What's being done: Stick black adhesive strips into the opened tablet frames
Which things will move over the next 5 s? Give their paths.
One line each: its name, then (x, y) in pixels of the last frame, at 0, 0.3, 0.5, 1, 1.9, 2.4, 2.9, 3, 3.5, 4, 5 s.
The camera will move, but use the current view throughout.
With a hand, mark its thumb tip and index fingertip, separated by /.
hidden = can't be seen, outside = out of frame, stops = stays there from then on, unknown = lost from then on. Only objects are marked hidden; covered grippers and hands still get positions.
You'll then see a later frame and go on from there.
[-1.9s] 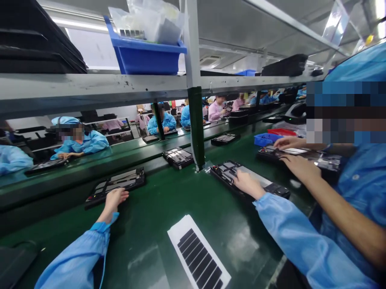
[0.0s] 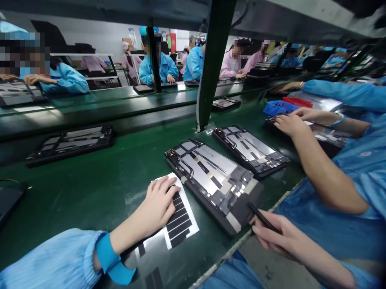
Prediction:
black tweezers: (263, 218) (272, 213) (236, 205) (216, 214) (213, 164) (206, 164) (202, 179) (201, 189) (196, 191) (198, 188) (171, 248)
left hand: (171, 199)/(180, 192) (178, 203)/(175, 200) (186, 214)/(178, 208) (189, 227)/(179, 207) (187, 206)/(177, 207) (179, 195)/(182, 188) (179, 196)/(182, 195) (180, 198)/(182, 199) (184, 200)/(185, 203) (182, 201)/(183, 204) (152, 251)/(153, 241)
right hand: (251, 228)/(255, 236) (254, 199)/(252, 227) (216, 211)/(214, 213) (203, 227)/(203, 224) (199, 171)/(206, 176) (193, 167)/(200, 172) (190, 190)/(197, 192) (189, 196)/(196, 198) (185, 197)/(192, 199) (187, 190)/(194, 196) (155, 269)/(159, 263)

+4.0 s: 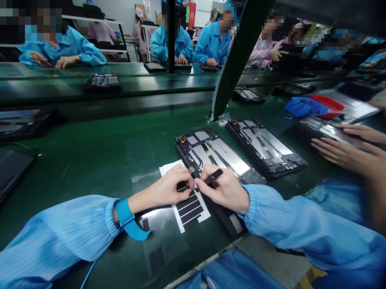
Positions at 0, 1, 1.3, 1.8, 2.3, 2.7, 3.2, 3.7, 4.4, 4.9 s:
black tweezers: (210, 178) (178, 233) (179, 226) (177, 228) (215, 153) (194, 144) (194, 143) (194, 142) (196, 142) (212, 128)
left hand: (190, 189)/(191, 191) (158, 231)/(158, 222) (156, 242)/(160, 221) (156, 244)/(161, 222) (187, 191)/(186, 190) (187, 187)/(187, 185) (189, 188)/(190, 190) (188, 187)/(191, 191) (188, 187)/(191, 192) (192, 187)/(191, 192)
right hand: (198, 179)/(205, 186) (162, 251)/(166, 246) (163, 244)/(165, 243) (161, 243)/(163, 246) (208, 148)/(212, 156) (189, 143)/(193, 151) (189, 141)/(190, 148) (189, 142)/(193, 148) (191, 139)/(193, 145) (208, 122)/(211, 134)

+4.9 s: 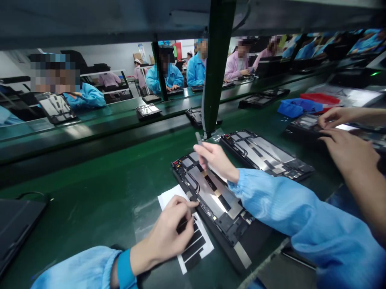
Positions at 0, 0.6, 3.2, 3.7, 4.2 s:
opened black tablet frame: (218, 205) (221, 200) (64, 173) stops
opened black tablet frame: (197, 117) (197, 117) (179, 127) (171, 128) (170, 130)
left hand: (189, 216)/(189, 222) (193, 176)/(184, 183) (187, 213)/(190, 199) stops
right hand: (196, 146)/(202, 157) (209, 147)/(212, 153) (189, 138)/(197, 133) (178, 132)/(185, 132) (182, 132)/(183, 136)

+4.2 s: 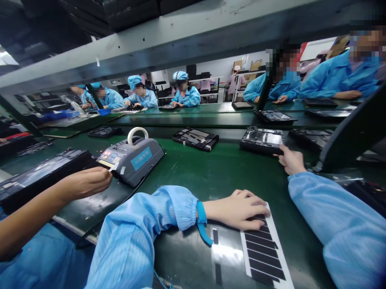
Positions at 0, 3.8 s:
opened black tablet frame: (263, 140) (246, 142)
opened black tablet frame: (312, 139) (290, 143)
left hand: (264, 226)/(270, 217) (150, 193)/(153, 194)
right hand: (278, 147)/(278, 152) (266, 148)/(272, 152)

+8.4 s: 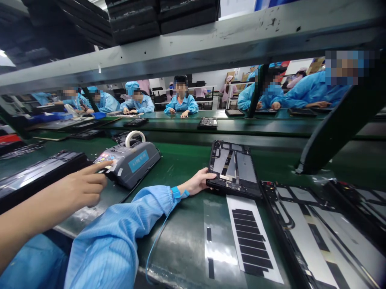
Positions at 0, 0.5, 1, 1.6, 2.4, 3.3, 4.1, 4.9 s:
opened black tablet frame: (234, 168) (193, 165) (182, 176) stops
black tweezers: hidden hidden outside (340, 246) (288, 234) (326, 226) (336, 247) (231, 237)
left hand: (219, 176)/(217, 173) (179, 173)/(179, 171) unknown

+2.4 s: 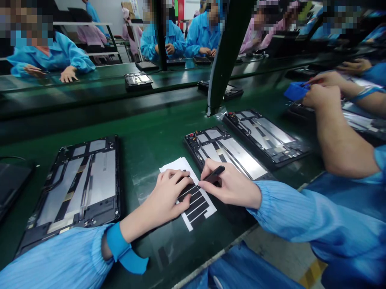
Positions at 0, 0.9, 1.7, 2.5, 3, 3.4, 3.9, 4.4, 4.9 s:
black tweezers: (210, 177) (229, 156) (236, 169) (168, 221) (174, 227) (202, 182) (207, 142) stops
black adhesive strip: (163, 257) (163, 257) (163, 257) (163, 257) (164, 257) (179, 222) hidden hidden hidden
left hand: (189, 195)/(194, 186) (196, 186)/(202, 180) (194, 186)/(201, 185) (159, 225)/(162, 201) (160, 241)/(167, 197) (170, 221)/(167, 199) (193, 180)/(192, 183) (193, 184)/(196, 191) (193, 186)/(201, 191)
right hand: (202, 181)/(205, 181) (213, 160)/(222, 162) (217, 170)/(223, 173) (158, 243)/(161, 238) (160, 246)/(163, 243) (189, 186)/(194, 187) (200, 145)/(206, 151) (202, 141)/(206, 146) (203, 143)/(205, 147)

